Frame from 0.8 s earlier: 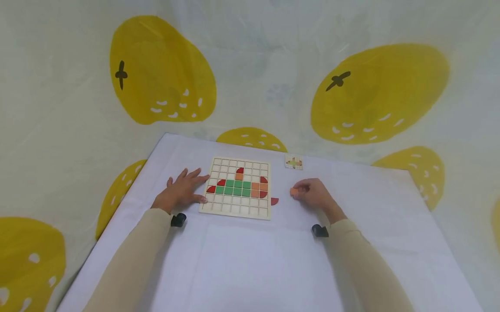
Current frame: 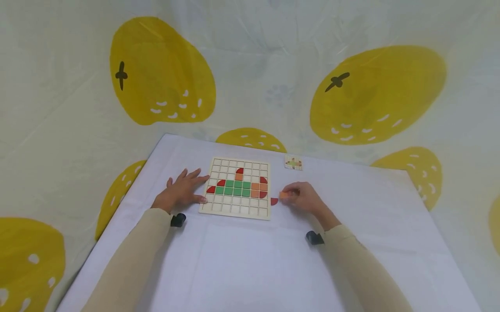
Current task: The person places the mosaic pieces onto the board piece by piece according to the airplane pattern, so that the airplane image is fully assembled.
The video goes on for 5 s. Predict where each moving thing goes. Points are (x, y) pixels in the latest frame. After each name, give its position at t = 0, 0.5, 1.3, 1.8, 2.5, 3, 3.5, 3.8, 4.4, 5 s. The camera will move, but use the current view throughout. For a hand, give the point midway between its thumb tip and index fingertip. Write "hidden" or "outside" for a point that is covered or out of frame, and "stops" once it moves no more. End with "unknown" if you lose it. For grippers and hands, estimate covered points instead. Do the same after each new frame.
orange square mosaic tile: (284, 195) (275, 198) (263, 197) (254, 199) (247, 200) (243, 200) (240, 201) stops
right hand: (286, 196) (278, 198) (265, 199) (256, 200) (249, 202) (246, 203) (242, 202) (241, 201) (237, 201) (247, 201)

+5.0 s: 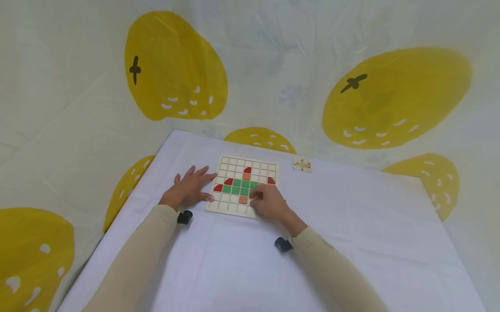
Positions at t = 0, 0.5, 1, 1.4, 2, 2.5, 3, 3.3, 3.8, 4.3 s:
red quarter-circle mosaic tile: (282, 202) (282, 202) (281, 203) (281, 203) (283, 204) (283, 204) (277, 205) (273, 206) (266, 208) (259, 210)
right hand: (254, 201) (284, 201) (284, 204) (284, 204) (288, 207) (287, 208) (282, 209) (277, 210) (270, 211) (263, 214)

